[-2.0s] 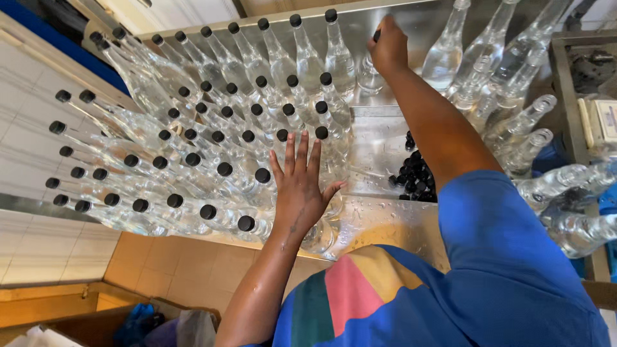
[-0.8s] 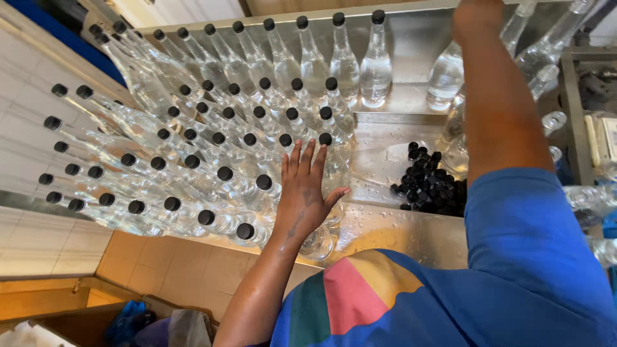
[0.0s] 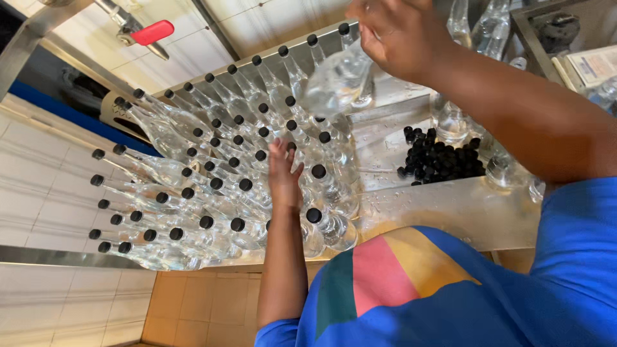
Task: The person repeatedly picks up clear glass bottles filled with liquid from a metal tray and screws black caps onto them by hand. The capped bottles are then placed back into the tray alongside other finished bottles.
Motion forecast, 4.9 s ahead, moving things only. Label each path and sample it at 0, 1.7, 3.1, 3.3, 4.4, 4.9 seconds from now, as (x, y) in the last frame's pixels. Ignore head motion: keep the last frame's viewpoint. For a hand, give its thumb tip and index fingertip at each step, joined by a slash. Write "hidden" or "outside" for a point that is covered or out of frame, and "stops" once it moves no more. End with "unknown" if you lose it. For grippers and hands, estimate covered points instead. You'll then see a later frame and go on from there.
clear glass bottle: (337, 82) (354, 148) (382, 64) stops
clear glass bottle: (503, 169) (503, 169) (503, 169) (503, 169) (402, 155) (337, 138)
black screw cap: hidden (404, 57) hidden (376, 18) stops
black screw cap: hidden hidden hidden hidden (555, 131) (447, 82)
left hand: (274, 152)/(279, 142) (335, 201)/(347, 205) (359, 195)/(339, 160) (358, 195)/(340, 160) (324, 154)/(328, 138) (276, 154)/(283, 144)
right hand: (369, 28)/(357, 17) (385, 49)/(401, 78) (390, 166)/(391, 168) (408, 166)/(409, 168) (528, 118)/(519, 117) (450, 99)/(439, 76)

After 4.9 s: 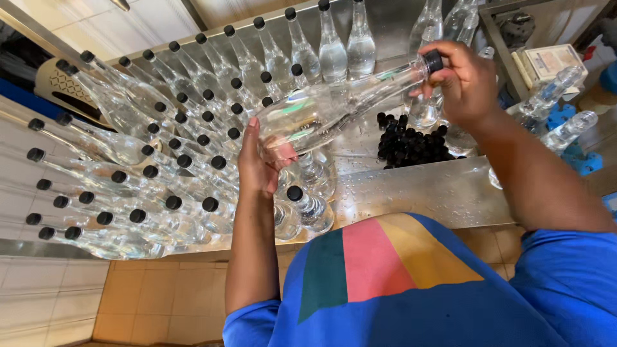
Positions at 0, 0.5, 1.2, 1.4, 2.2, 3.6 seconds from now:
clear glass bottle: (323, 114) (319, 121) (365, 94) (348, 86) (338, 80) (338, 80)
black screw cap: (433, 62) (439, 70) (384, 42) (371, 36) (330, 63) (330, 63)
left hand: (257, 129)/(263, 120) (255, 131)/(259, 123) (329, 161)/(323, 133) (329, 162)/(298, 126) (340, 171)/(311, 137) (335, 168)/(314, 137)
right hand: (437, 76)/(425, 56) (436, 86)/(422, 73) (437, 6)/(435, 31) (359, 45)/(365, 45) (344, 109)/(355, 95) (438, 78)/(437, 60)

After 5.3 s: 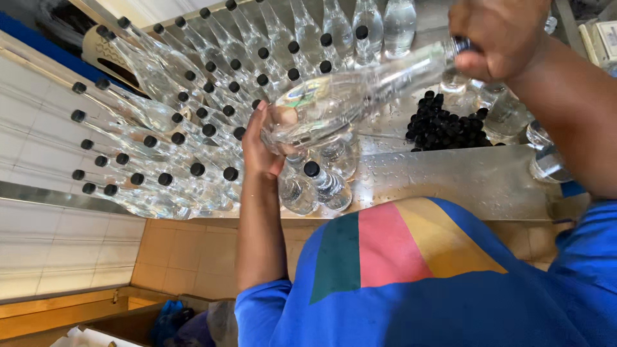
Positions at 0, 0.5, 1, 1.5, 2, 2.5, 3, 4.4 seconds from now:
clear glass bottle: (333, 104) (363, 100) (395, 56) (394, 53) (401, 45) stops
clear glass bottle: (455, 82) (455, 82) (455, 82) (455, 82) (455, 82) (455, 82) (465, 52) (353, 104)
black screw cap: (462, 45) (452, 18) (424, 24) (401, 29) (404, 22) stops
left hand: (265, 111)/(276, 105) (339, 157)/(342, 165) (356, 131)/(346, 86) (360, 153)/(332, 113) (360, 156)/(333, 116) (360, 158)/(335, 119) (359, 155)/(338, 122) (284, 113)/(293, 105)
right hand: (465, 78)/(462, 40) (436, 19)/(432, 39) (447, 23)/(453, 30) (386, 34)/(391, 29) (402, 120)/(406, 103) (452, 79)/(457, 78) (472, 6)/outside (476, 57)/(477, 36)

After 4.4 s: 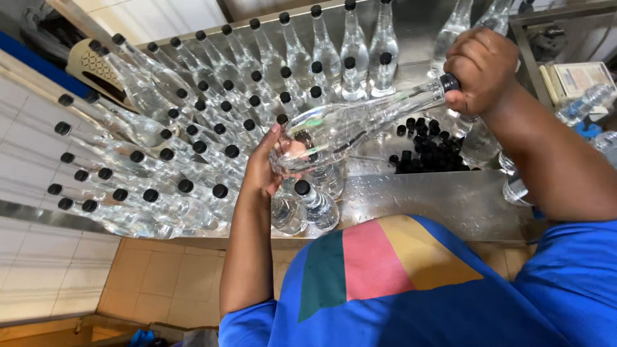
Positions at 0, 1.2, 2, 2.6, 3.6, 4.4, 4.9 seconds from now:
clear glass bottle: (342, 127) (355, 118) (354, 102) stops
clear glass bottle: (479, 143) (479, 143) (479, 143) (488, 132) (351, 109) (335, 112) (344, 113)
black screw cap: (449, 84) (359, 95) (350, 87) stops
black screw cap: hidden hidden hidden hidden (455, 71) (427, 74) (450, 62)
left hand: (275, 134)/(284, 127) (348, 177)/(323, 135) (348, 180)/(326, 138) (349, 176)/(329, 139) (309, 131)/(295, 111) (298, 132)/(281, 113) (296, 132)/(291, 119)
right hand: (451, 90)/(452, 72) (345, 100)/(355, 93) (420, 119)/(421, 117) (497, 87)/(513, 78) (464, 42)/(429, 56) (434, 45)/(416, 72) (453, 68)/(436, 66)

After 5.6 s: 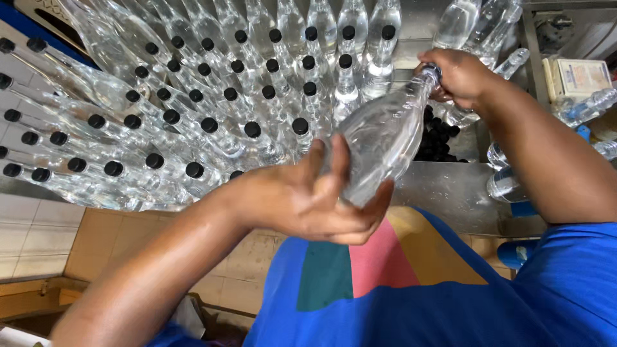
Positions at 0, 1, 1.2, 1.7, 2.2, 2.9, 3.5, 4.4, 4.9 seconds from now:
clear glass bottle: (381, 137) (342, 129) (346, 127) stops
clear glass bottle: (465, 114) (465, 114) (465, 114) (465, 114) (472, 104) (382, 67) (346, 89) (390, 133) (402, 111)
black screw cap: (430, 71) (342, 102) (349, 90) stops
black screw cap: hidden hidden hidden hidden hidden hidden (464, 32) (451, 64) (408, 64)
left hand: (367, 183)/(379, 187) (345, 171)/(325, 118) (347, 170)/(327, 120) (341, 164)/(323, 118) (339, 164)/(323, 120) (273, 63)/(292, 54) (267, 96)/(273, 82) (350, 188)/(368, 190) (321, 160)/(306, 109)
right hand: (431, 50)/(426, 59) (336, 94)/(325, 100) (356, 127)/(364, 120) (483, 52)/(487, 56) (496, 54)/(522, 33) unknown

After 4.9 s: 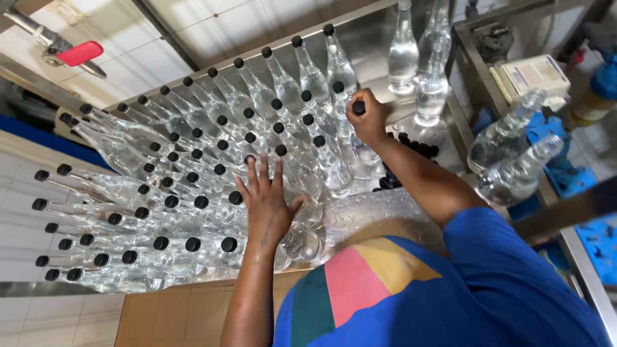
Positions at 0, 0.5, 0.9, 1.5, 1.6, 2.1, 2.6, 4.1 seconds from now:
clear glass bottle: (364, 147) (352, 128) (352, 132) stops
clear glass bottle: (511, 178) (511, 178) (511, 178) (511, 178) (511, 178) (511, 178) (498, 184) (312, 187)
black screw cap: (359, 107) (341, 107) stops
left hand: (305, 206)/(280, 166) (315, 208)/(288, 173) (317, 208)/(291, 172) (317, 209)/(292, 173) (317, 208)/(293, 173) (311, 203)/(288, 167) (314, 211)/(297, 173) (268, 201)/(274, 188)
right hand: (342, 103)/(346, 97) (332, 145)/(371, 125) (336, 163)/(355, 166) (394, 172)/(398, 175) (400, 170)/(402, 174) (486, 130)/(502, 118) (520, 126)/(555, 119) (413, 113)/(402, 107)

